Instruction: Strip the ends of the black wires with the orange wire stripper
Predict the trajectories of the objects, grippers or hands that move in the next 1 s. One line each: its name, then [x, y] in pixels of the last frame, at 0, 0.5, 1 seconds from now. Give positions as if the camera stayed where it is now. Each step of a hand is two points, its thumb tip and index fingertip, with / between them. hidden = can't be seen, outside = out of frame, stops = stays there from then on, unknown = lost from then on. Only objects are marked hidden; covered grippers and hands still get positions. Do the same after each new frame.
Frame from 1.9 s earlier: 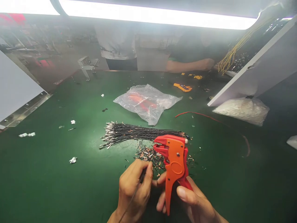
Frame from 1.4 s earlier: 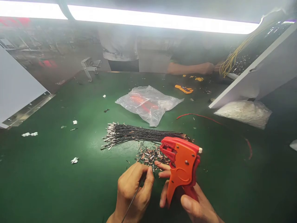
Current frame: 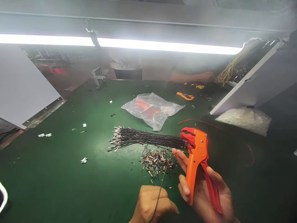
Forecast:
orange and red wire stripper: [200, 155] [196, 158] [192, 168]
single black wire: [160, 191] [134, 177] [119, 184]
left hand: [173, 218]/[178, 217] [152, 169]/[155, 160] [141, 164]/[143, 162]
right hand: [204, 164]/[183, 153] [200, 169]/[178, 159] [198, 197]/[173, 174]

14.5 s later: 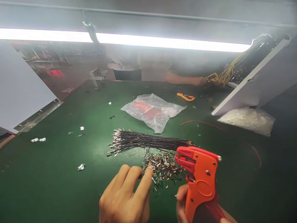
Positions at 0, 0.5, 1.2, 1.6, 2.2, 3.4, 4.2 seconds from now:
left hand: [139, 176]/[149, 171] [135, 173]/[144, 168] [141, 175]/[150, 170] [144, 176]/[152, 171] [156, 185]/[165, 181] [149, 176]/[155, 182] [146, 166]/[151, 165]

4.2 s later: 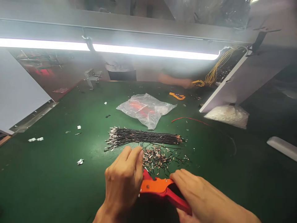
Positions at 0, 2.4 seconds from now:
orange and red wire stripper: [160, 187] [168, 168]
left hand: [138, 154]/[142, 153] [151, 182]/[156, 186]
right hand: [184, 205]/[175, 192] [181, 192]/[163, 200]

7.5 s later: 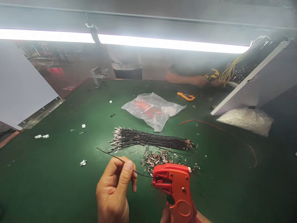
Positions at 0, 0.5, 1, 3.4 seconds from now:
single black wire: [126, 164] [130, 162] [133, 164] [122, 177]
left hand: [130, 161]/[132, 172] [142, 162]/[141, 166] [153, 168]/[155, 174] [152, 173]/[149, 196]

